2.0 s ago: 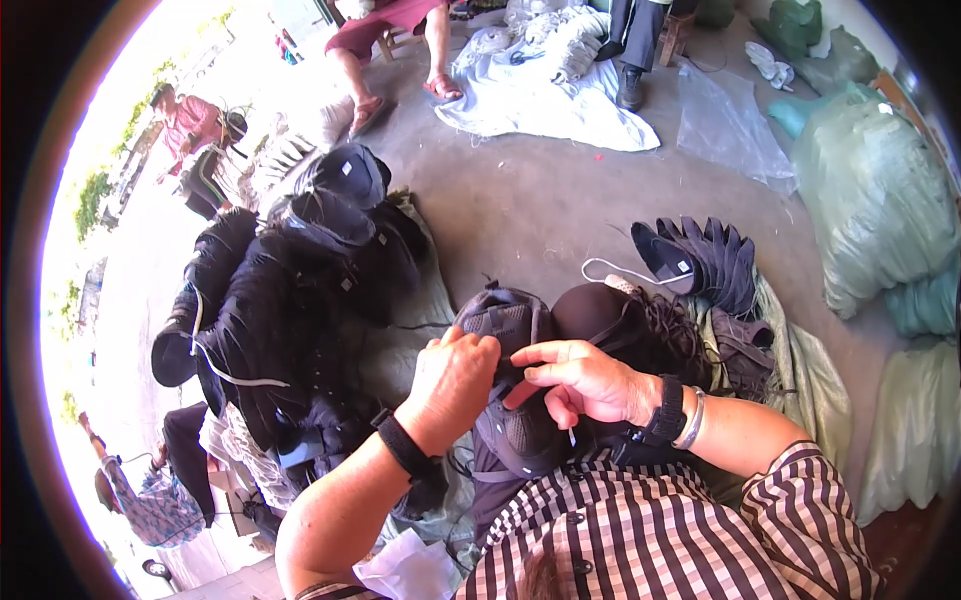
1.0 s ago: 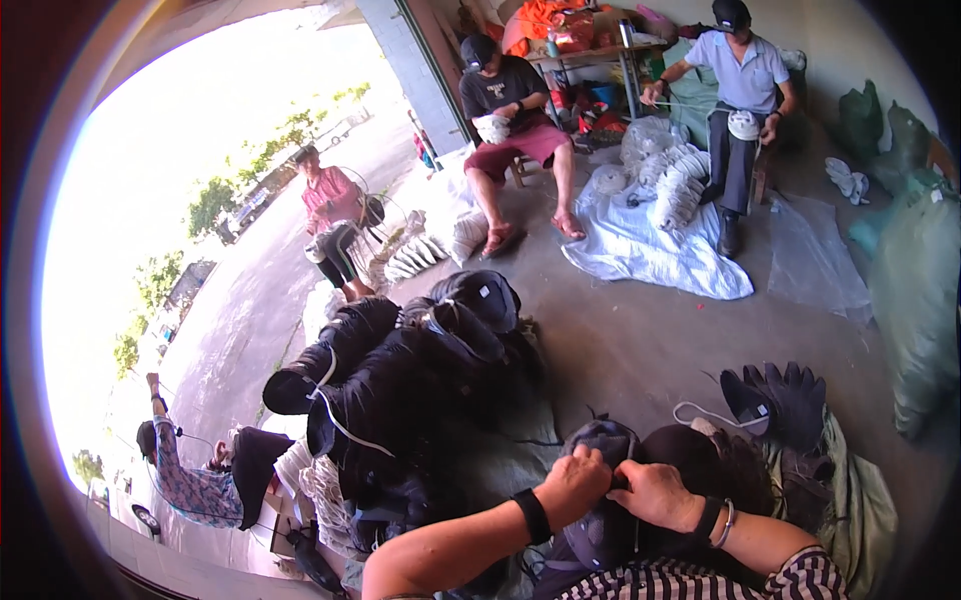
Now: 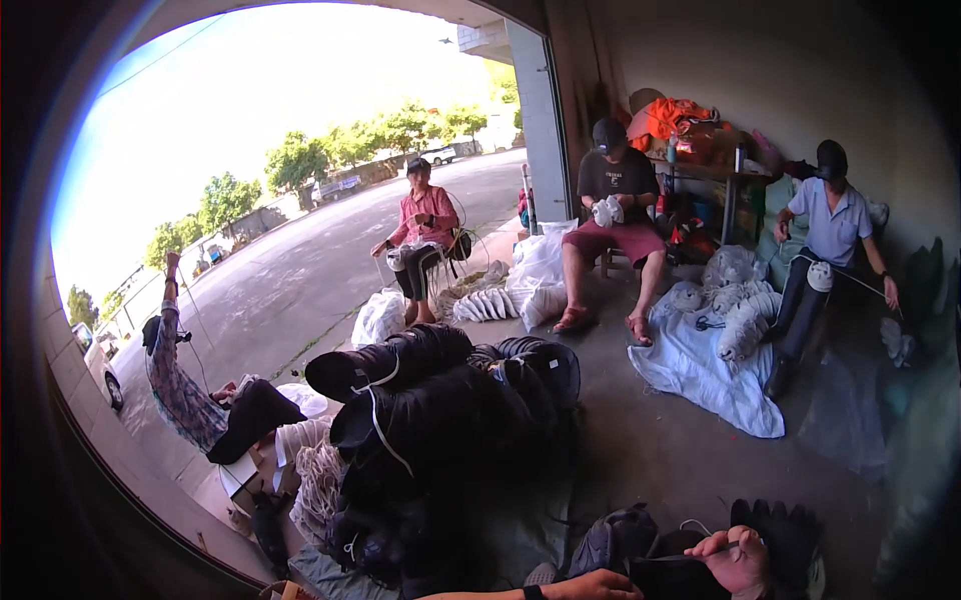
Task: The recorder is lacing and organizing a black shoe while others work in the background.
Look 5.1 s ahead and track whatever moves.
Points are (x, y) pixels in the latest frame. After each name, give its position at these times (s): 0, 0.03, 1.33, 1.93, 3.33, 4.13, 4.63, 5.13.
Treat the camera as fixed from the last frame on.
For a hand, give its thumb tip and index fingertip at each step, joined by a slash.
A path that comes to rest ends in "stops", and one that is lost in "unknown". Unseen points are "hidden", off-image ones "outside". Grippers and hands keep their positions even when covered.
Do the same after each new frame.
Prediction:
black shoe upper: (608, 552) (609, 552) (595, 577) (601, 570) (618, 568) stops
black shoelace: (661, 558) (661, 556) (614, 562) (635, 558) (638, 564) (610, 562) stops
left hand: (634, 590)/(637, 598) (634, 590)/(636, 599) (377, 460)/(392, 458) (610, 582)/(620, 567) (610, 565)/(617, 556) (562, 553)/(565, 552) (535, 509)/(543, 498) (427, 462)/(434, 446)
right hand: (747, 531)/(732, 553) (752, 527)/(736, 549) (840, 542)/(832, 559) (651, 568)/(651, 548) (686, 570)/(691, 571) (625, 591)/(640, 584) (652, 588)/(647, 584) (665, 554)/(658, 551)

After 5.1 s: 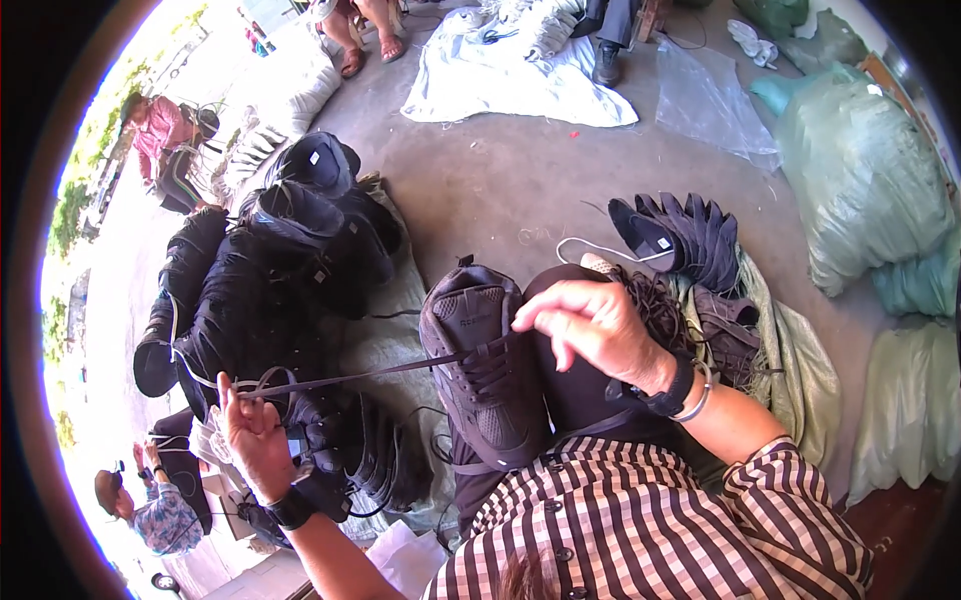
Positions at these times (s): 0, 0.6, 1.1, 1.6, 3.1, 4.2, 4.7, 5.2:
black shoe upper: (482, 364) (482, 364) (481, 364) (482, 367) (490, 374) (492, 382) stops
black shoelace: (468, 357) (499, 363) (479, 359) (479, 363) (494, 343) (510, 344) (501, 343) (502, 346)
left hand: (230, 387)/(229, 362) (355, 403)/(356, 386) (427, 380)/(429, 379) (436, 385)/(438, 385) (470, 368)/(465, 352) (491, 352)/(482, 347) (480, 360)/(479, 354) (484, 339)/(477, 338)
right hand: (535, 330)/(523, 328) (642, 314)/(632, 307) (527, 339)/(528, 332) (525, 344)/(532, 344) (530, 350)/(524, 346) (522, 349)/(518, 342) stops

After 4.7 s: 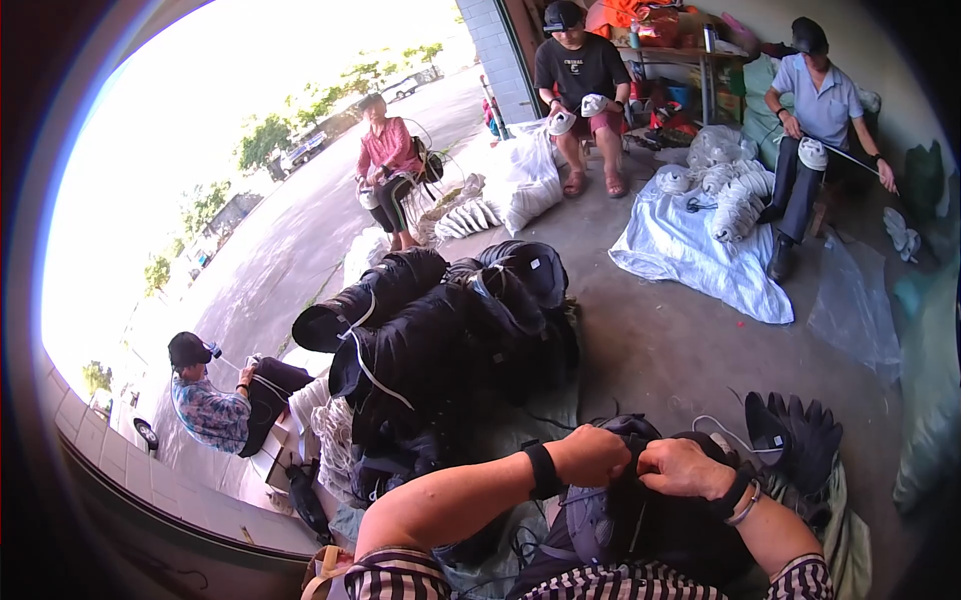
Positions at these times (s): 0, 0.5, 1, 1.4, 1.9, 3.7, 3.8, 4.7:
black shoelace: (631, 471) (631, 473) (714, 414) (658, 466) (604, 475) (614, 475) (615, 474) (655, 491)
left hand: (610, 477)/(610, 473) (625, 462)/(618, 460) (627, 439)/(629, 422) (619, 427)/(620, 425) (617, 440)/(627, 441) (607, 500)/(593, 491) (610, 498)/(595, 489) (612, 469)/(625, 444)
right hand: (645, 479)/(643, 473) (642, 478)/(642, 472) (769, 341)/(762, 344) (709, 413)/(694, 407) (611, 458)/(604, 460) (642, 467)/(642, 468) (640, 467)/(641, 468) (767, 510)/(763, 517)

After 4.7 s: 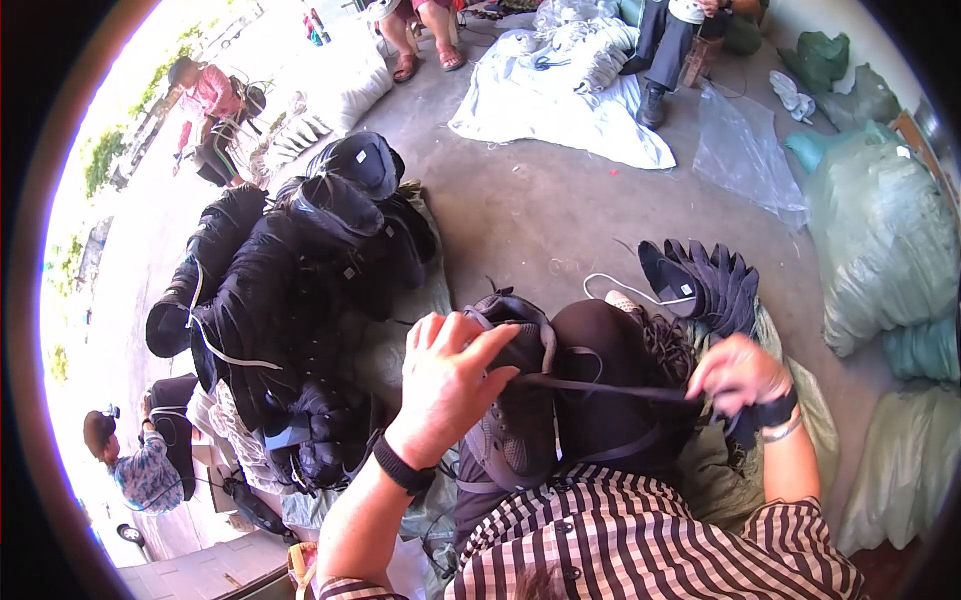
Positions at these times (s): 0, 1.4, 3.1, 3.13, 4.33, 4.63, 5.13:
black shoelace: (563, 384) (492, 376) (522, 374) (524, 374) (507, 385) stops
left hand: (499, 373)/(504, 339) (200, 349)/(203, 346) (507, 396)/(475, 378) (505, 396)/(474, 378) (442, 387)/(443, 368) (452, 386)/(459, 388) (475, 376)/(467, 385)
right hand: (708, 383)/(705, 392) (567, 393)/(559, 390) (577, 355)/(577, 357) (579, 359)/(579, 362) (547, 369)/(555, 364) (547, 369)/(554, 364) (554, 366)/(552, 365)

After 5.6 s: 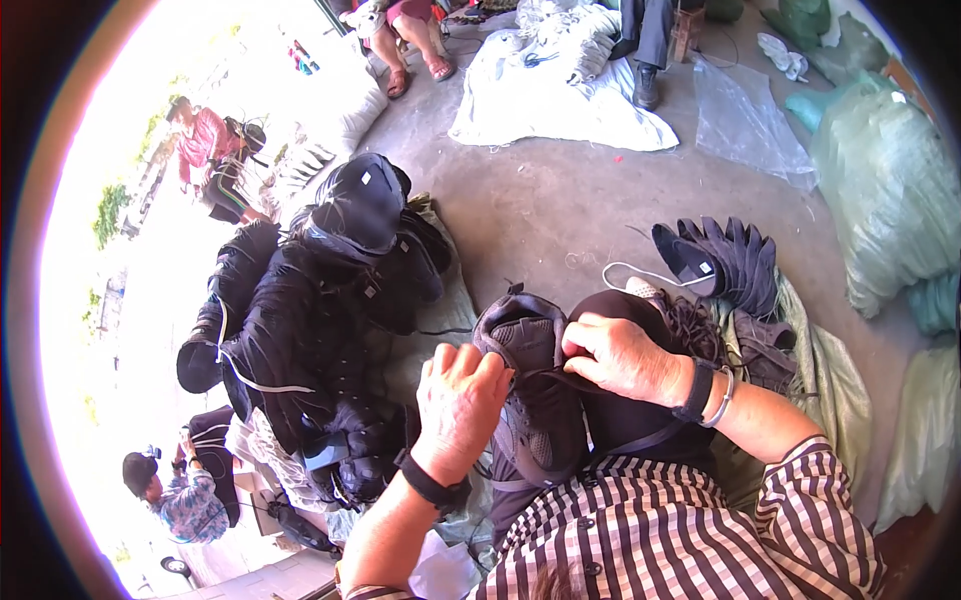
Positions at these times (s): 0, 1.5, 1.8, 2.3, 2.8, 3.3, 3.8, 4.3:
black shoe upper: (530, 390) (538, 411) (538, 411) (538, 411) (538, 411) (548, 381) (532, 390) (534, 395)
black shoelace: (536, 378) (510, 368) (547, 381) (521, 372) (508, 381) (517, 381) (513, 386) (524, 377)
left hand: (503, 379)/(493, 374) (502, 346)/(509, 334) (544, 380)/(559, 366) (393, 374)/(418, 365) (287, 401)/(294, 378) (338, 388)/(352, 381) (297, 400)/(300, 384) (477, 376)/(486, 377)
right hand: (570, 359)/(568, 350) (517, 356)/(525, 357) (580, 355)/(580, 338) (703, 214)/(698, 220) (586, 342)/(584, 342) (573, 355)/(581, 351) (570, 355)/(560, 333) (551, 354)/(553, 339)

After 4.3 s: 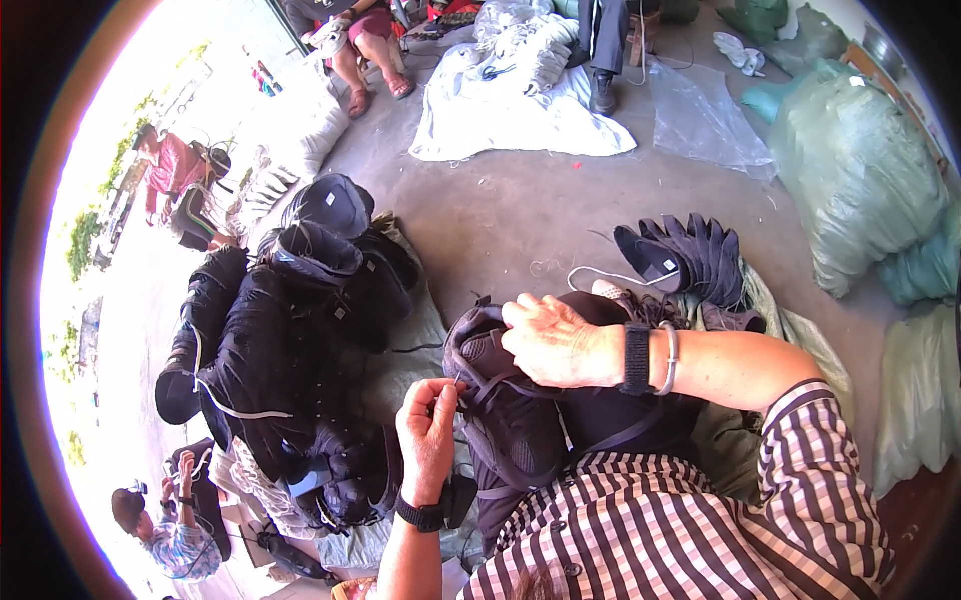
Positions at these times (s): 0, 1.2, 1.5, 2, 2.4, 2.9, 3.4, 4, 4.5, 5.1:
black shoe upper: (506, 397) (474, 407) (480, 405) (483, 405) (473, 408) (477, 399) (462, 416) (452, 430) (324, 525) (464, 502)
black shoelace: (495, 384) (507, 384) (510, 385) (510, 387) (496, 370) (508, 387) (453, 408) (456, 407) (381, 409) hidden
left hand: (450, 386)/(458, 388) (471, 391)/(471, 399) (466, 386)/(466, 397) (479, 374)/(470, 389) (445, 375)/(459, 394) (450, 404)/(463, 415) (402, 371)/(407, 343) (410, 366)/(410, 350) (360, 367)/(394, 329) (448, 510)/(455, 429)
right hand: (520, 359)/(521, 345) (503, 355)/(503, 347) (488, 372)/(480, 367) (489, 366)/(481, 364) (565, 279)/(561, 275) (552, 341)/(537, 326) (510, 393)/(476, 349) (483, 315)/(470, 303) (497, 391)/(452, 324) (545, 469)/(449, 357)

